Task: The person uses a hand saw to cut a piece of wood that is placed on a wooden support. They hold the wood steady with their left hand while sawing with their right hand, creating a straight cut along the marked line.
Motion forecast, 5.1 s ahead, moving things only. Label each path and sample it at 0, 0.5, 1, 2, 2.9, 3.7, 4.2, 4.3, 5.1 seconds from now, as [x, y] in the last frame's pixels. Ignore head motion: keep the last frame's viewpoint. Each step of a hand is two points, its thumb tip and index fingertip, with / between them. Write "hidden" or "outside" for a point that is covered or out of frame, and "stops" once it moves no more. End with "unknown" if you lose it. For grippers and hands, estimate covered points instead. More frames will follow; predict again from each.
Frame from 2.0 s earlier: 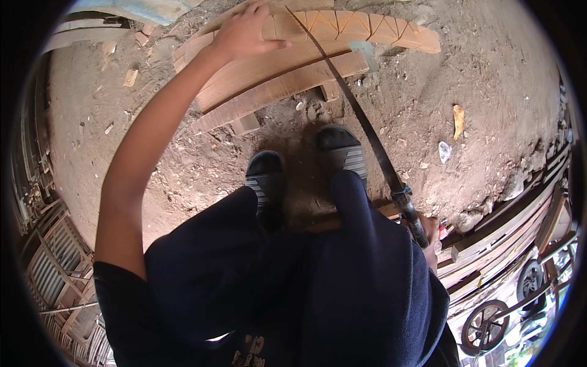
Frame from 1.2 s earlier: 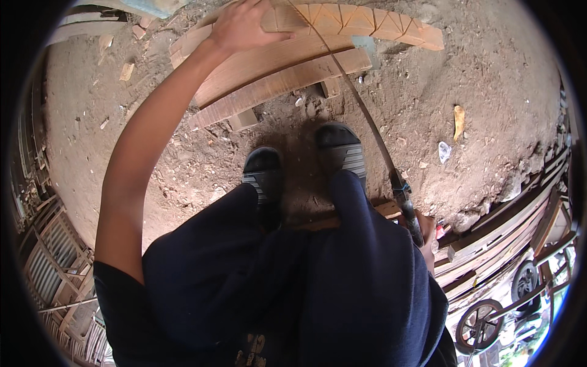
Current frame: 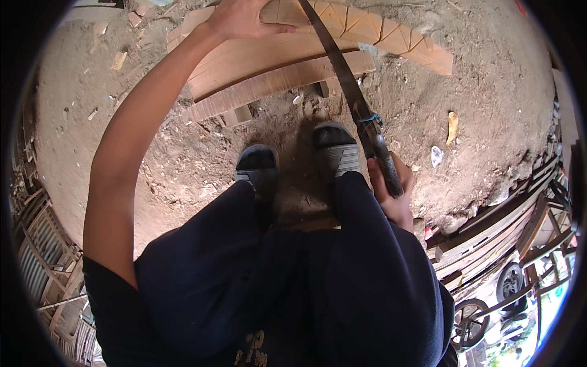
hand saw with dark handle and blue band: [357, 101] [345, 76] [332, 59] [312, 15] [323, 48] [331, 48] [308, 18] [310, 32] [327, 52]
right hand: [369, 161]/[374, 173] [358, 139]/[361, 148] [342, 119]/[345, 128] [321, 76]/[327, 88] [331, 104]/[333, 111] [334, 105]/[337, 115] [315, 84]/[320, 88] [317, 93]/[324, 102] [334, 107]/[336, 112]

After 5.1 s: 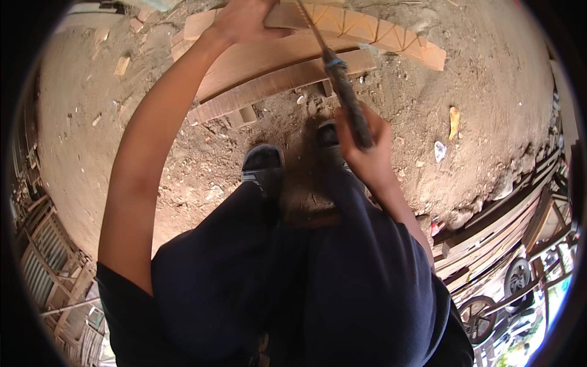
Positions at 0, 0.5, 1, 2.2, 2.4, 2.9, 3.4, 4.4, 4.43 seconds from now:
hand saw with dark handle and blue band: [327, 50] [321, 29] [311, 19] [314, 31] [312, 24] [298, 24] [332, 49] [321, 46] [329, 55]
right hand: [336, 104]/[338, 109] [335, 81]/[337, 89] [328, 79]/[331, 86] [327, 88]/[328, 93] [320, 74]/[323, 82] [313, 84]/[317, 86] [340, 104]/[339, 104] [336, 101]/[335, 98] [340, 113]/[338, 108]

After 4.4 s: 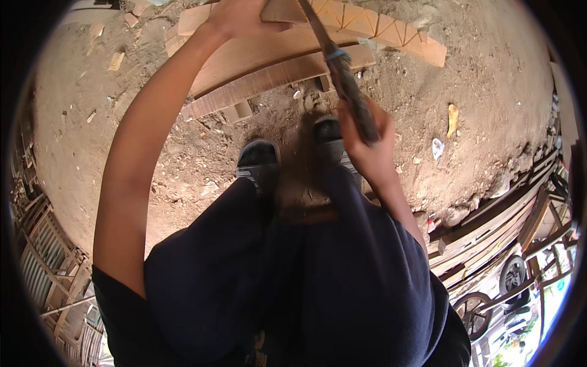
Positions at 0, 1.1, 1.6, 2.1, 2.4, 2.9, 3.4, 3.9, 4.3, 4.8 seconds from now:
hand saw with dark handle and blue band: [329, 46] [325, 37] [323, 24] [309, 2] [322, 27] [308, 3] [317, 24] [333, 38] [330, 33] [307, 4]
right hand: [339, 105]/[338, 100] [335, 91]/[337, 98] [335, 81]/[338, 92] [319, 54]/[323, 65] [333, 85]/[333, 87] [323, 65]/[323, 68] [327, 82]/[329, 86] [343, 94]/[344, 100] [339, 89]/[340, 99] [316, 64]/[320, 67]

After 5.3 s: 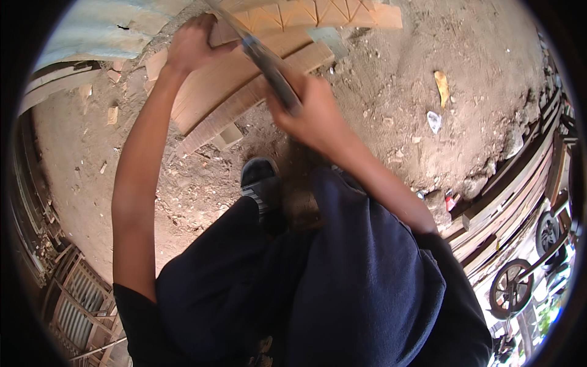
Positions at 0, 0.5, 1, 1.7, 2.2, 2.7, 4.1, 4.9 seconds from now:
hand saw with dark handle and blue band: [245, 38] [271, 57] [249, 33] [268, 51] [241, 26] [259, 45] [247, 30] [250, 35]
right hand: [270, 89]/[278, 91] [293, 105]/[301, 112] [279, 78]/[284, 82] [296, 100]/[299, 100] [269, 76]/[276, 81] [283, 89]/[289, 94] [275, 70]/[276, 72] [279, 80]/[285, 88]

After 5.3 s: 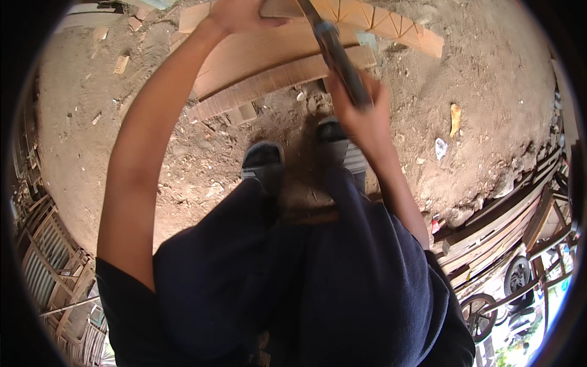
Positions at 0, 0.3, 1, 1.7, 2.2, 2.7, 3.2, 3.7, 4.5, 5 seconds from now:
hand saw with dark handle and blue band: [318, 24] [316, 11] [322, 21] [329, 36] [310, 4] [326, 41] [332, 38] [321, 12] [322, 16] [331, 21]
left hand: [279, 20]/outside [280, 22]/outside [283, 20]/outside [279, 17]/outside [278, 21]/outside [278, 19]/outside [278, 19]/outside [280, 17]/outside outside outside
right hand: [331, 77]/[332, 84] [329, 64]/[332, 76] [338, 78]/[337, 84] [336, 91]/[335, 94] [318, 57]/[319, 61] [336, 99]/[336, 101] [345, 95]/[347, 103] [337, 66]/[340, 79] [331, 68]/[335, 81] [347, 77]/[350, 90]

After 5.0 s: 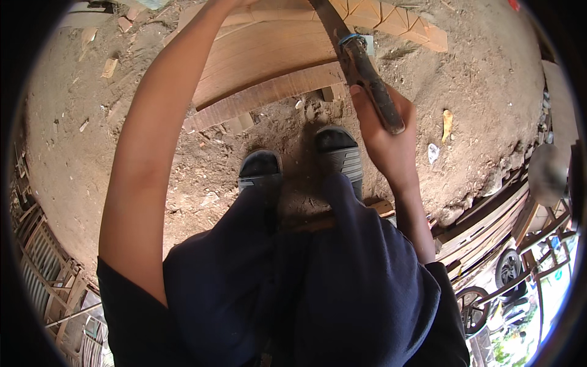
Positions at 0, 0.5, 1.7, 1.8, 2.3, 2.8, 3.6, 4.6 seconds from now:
hand saw with dark handle and blue band: [343, 34] [347, 51] [357, 54] [354, 54] [352, 52] stops
left hand: outside outside [394, 209]/[374, 205] [381, 181]/[351, 176] [405, 274]/[385, 269] [408, 283]/[391, 279] [435, 274]/[418, 264] [336, 220]/[327, 206]
right hand: [356, 93]/[358, 105] [354, 111]/[354, 113] [366, 104]/[361, 110] [366, 105]/[361, 111] [368, 106]/[363, 112] [367, 104]/[368, 121] [359, 109]/[361, 120] [361, 107]/[361, 115]

